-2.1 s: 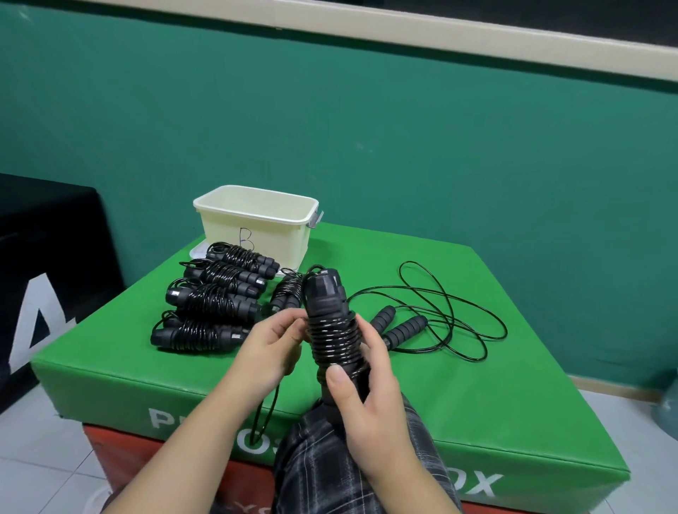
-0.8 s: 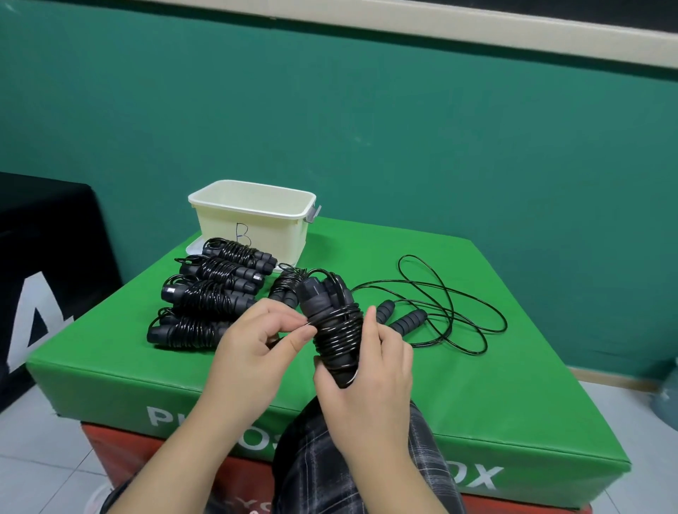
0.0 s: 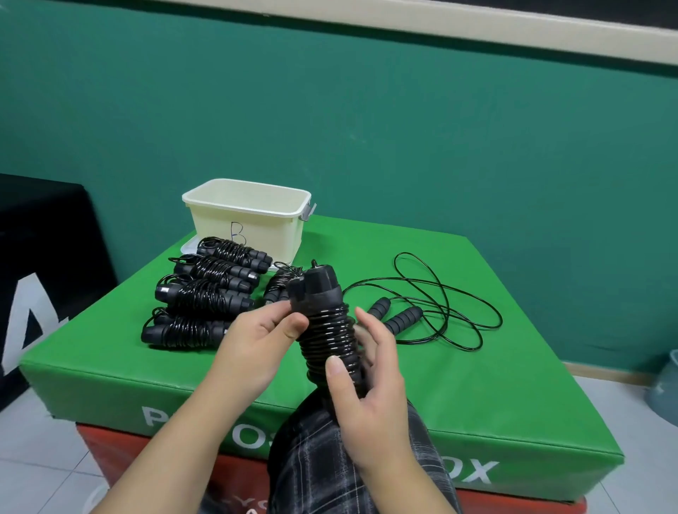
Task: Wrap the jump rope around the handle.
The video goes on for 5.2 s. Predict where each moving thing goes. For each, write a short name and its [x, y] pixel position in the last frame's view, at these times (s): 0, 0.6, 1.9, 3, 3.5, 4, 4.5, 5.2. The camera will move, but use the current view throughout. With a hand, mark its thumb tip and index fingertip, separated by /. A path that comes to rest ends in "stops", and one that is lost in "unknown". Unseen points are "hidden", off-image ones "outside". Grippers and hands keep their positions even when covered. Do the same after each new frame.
black jump rope with foam handles: [326, 337] [340, 328] [371, 408] [386, 409] [386, 407] [385, 404] [380, 407] [390, 422]
left hand: [316, 321]/[328, 308] [307, 318]/[316, 334] [413, 343]/[380, 332] [414, 362]/[381, 344] [400, 358]/[377, 334] [403, 353]/[391, 334] [390, 346]/[386, 345] [396, 352]/[392, 344]
right hand: [326, 358]/[342, 309] [314, 352]/[360, 299] [382, 356]/[393, 331] [396, 340]/[431, 299] [433, 346]/[438, 308] [421, 334]/[418, 299] [411, 342]/[414, 330] [404, 343]/[402, 343]

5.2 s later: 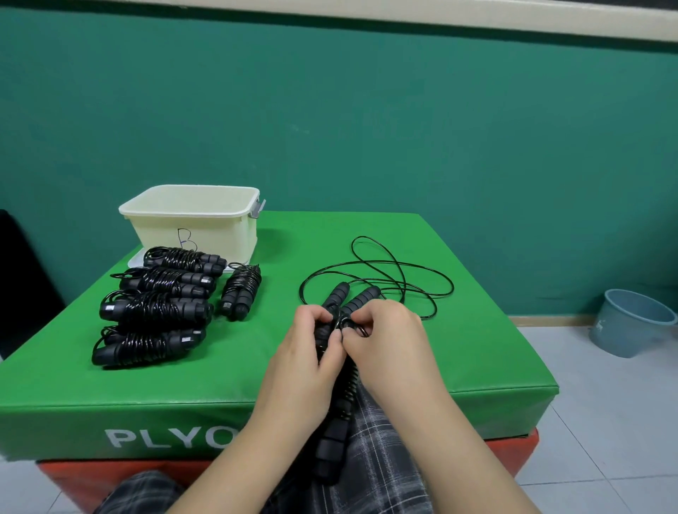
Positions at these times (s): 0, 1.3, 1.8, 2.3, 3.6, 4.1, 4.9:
black jump rope with foam handles: [341, 394] [339, 384] [334, 379] [333, 383] [327, 367] [315, 366] [310, 360]
left hand: [340, 329]/[335, 322] [334, 326]/[330, 299] [324, 326]/[335, 313] [314, 316]/[317, 314] [301, 306]/[310, 305] [289, 305]/[302, 297] [291, 308]/[281, 328]
right hand: [348, 320]/[347, 320] [341, 321]/[335, 305] [341, 324]/[336, 308] [333, 334]/[324, 319] [318, 322]/[340, 296] [298, 333]/[317, 284] [299, 334]/[310, 320]

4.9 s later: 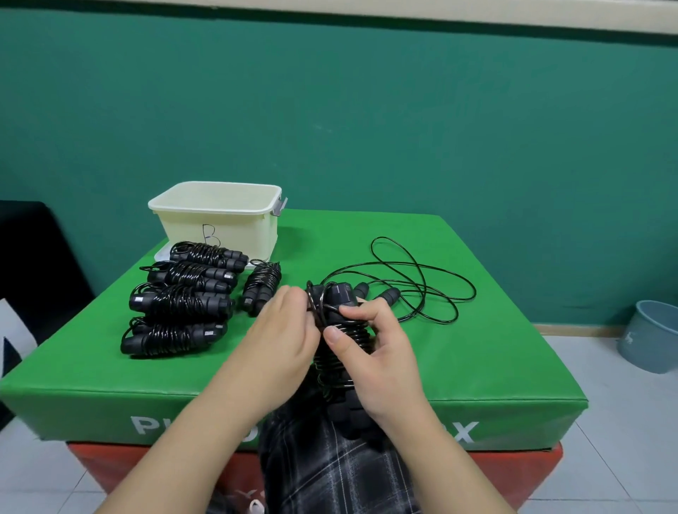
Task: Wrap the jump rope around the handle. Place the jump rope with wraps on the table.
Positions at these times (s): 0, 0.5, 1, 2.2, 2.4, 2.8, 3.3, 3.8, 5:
black jump rope with foam handles: [335, 360] [335, 354] [332, 351] [329, 321] [330, 324] [328, 323] [330, 321] [320, 316] [275, 320]
black jump rope with foam handles: [388, 293] [388, 293] [388, 293] [388, 293] [388, 293] [388, 293] [388, 293] [388, 293] [361, 300]
left hand: [316, 307]/[306, 327] [318, 306]/[294, 327] [312, 315]/[295, 340] [311, 299]/[278, 340] [304, 311]/[265, 335] [300, 286]/[286, 341] [302, 306]/[286, 341] [302, 302]/[286, 346] [285, 327]/[278, 299]
right hand: [324, 333]/[336, 320] [328, 330]/[346, 300] [324, 330]/[342, 297] [308, 326]/[321, 271] [307, 330]/[322, 268] [309, 334]/[319, 272] [312, 335]/[325, 272] [300, 322]/[327, 254] [353, 309]/[357, 292]

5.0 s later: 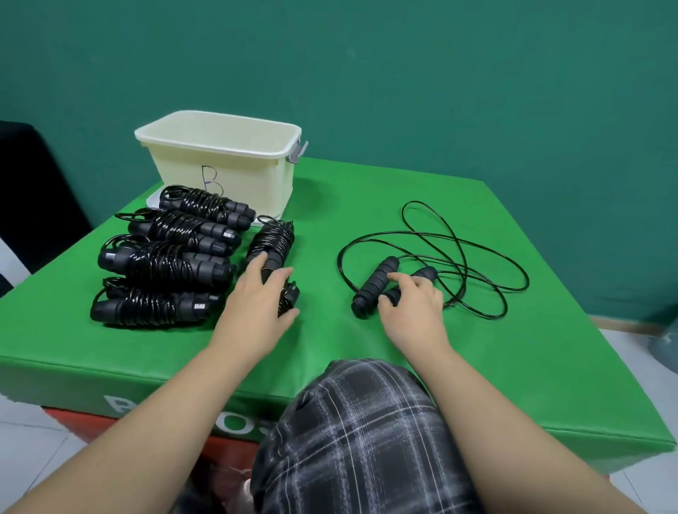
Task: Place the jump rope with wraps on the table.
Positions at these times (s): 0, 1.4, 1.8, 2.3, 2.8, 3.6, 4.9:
black jump rope with foam handles: [284, 299] [236, 345] stops
black jump rope with foam handles: [397, 284] [389, 259] [413, 326] [335, 345] [345, 358] [380, 359] hidden
left hand: [296, 307]/[290, 270] [388, 246]/[359, 228] [396, 288]/[393, 233] [356, 275]/[343, 232] [378, 307]/[363, 237] [444, 219]/[459, 112] unknown
right hand: [383, 293]/[389, 270] [356, 304]/[368, 276] [395, 328]/[422, 274] [342, 364]/[360, 260] [293, 375]/[363, 291] [366, 387]/[369, 332] unknown

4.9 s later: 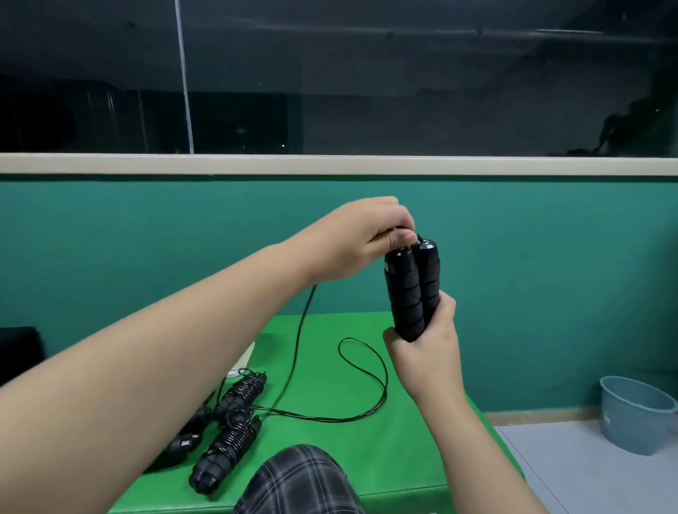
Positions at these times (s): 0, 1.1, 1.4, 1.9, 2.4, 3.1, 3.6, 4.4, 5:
black jump rope with foam handles: [413, 289] [367, 319] [375, 318] [371, 314] [328, 345] [314, 313] [259, 343] [240, 387] [271, 412]
left hand: [413, 230]/[406, 237] [302, 319]/[315, 308] [339, 378]/[354, 335] [293, 321]/[307, 305] [315, 270]/[268, 283] [333, 355]/[321, 388] [258, 383]/[277, 375] [248, 396]/[247, 432] [260, 430]/[259, 434]
right hand: [390, 331]/[416, 296] [337, 348]/[352, 338] [340, 335]/[351, 336] [362, 345]/[372, 324] [357, 359]/[355, 330] [334, 337]/[360, 312] [265, 388]/[288, 354] [241, 426]/[273, 375] [289, 425]/[278, 426]

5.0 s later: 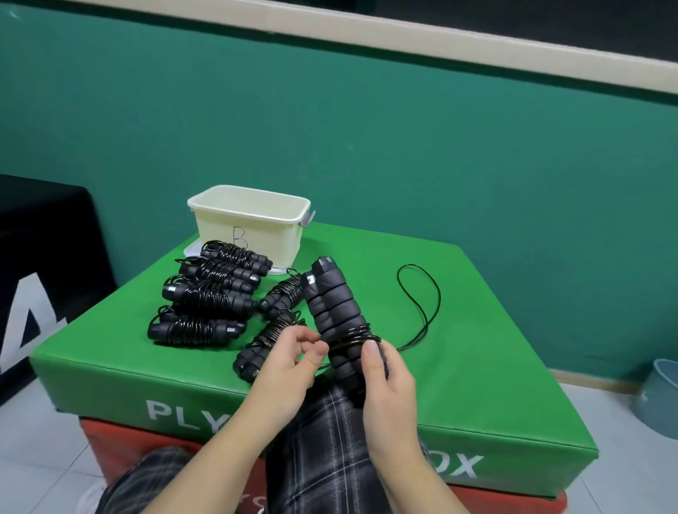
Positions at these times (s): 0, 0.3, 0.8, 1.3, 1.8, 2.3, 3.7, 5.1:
black jump rope with foam handles: [340, 323] [335, 320] [339, 314] [329, 323] [315, 318] [336, 320] [324, 323] [329, 332]
left hand: [324, 339]/[321, 343] [328, 333]/[324, 374] [320, 333]/[332, 329] [323, 338]/[333, 351] [326, 328]/[308, 358] [308, 343]/[324, 340] [313, 333]/[308, 347] [311, 346]/[323, 353]
right hand: [365, 344]/[347, 340] [352, 336]/[360, 322] [331, 348]/[365, 315] [339, 341]/[351, 328] [309, 361]/[342, 311] [329, 352]/[366, 311] [318, 359]/[358, 315] [379, 336]/[349, 346]

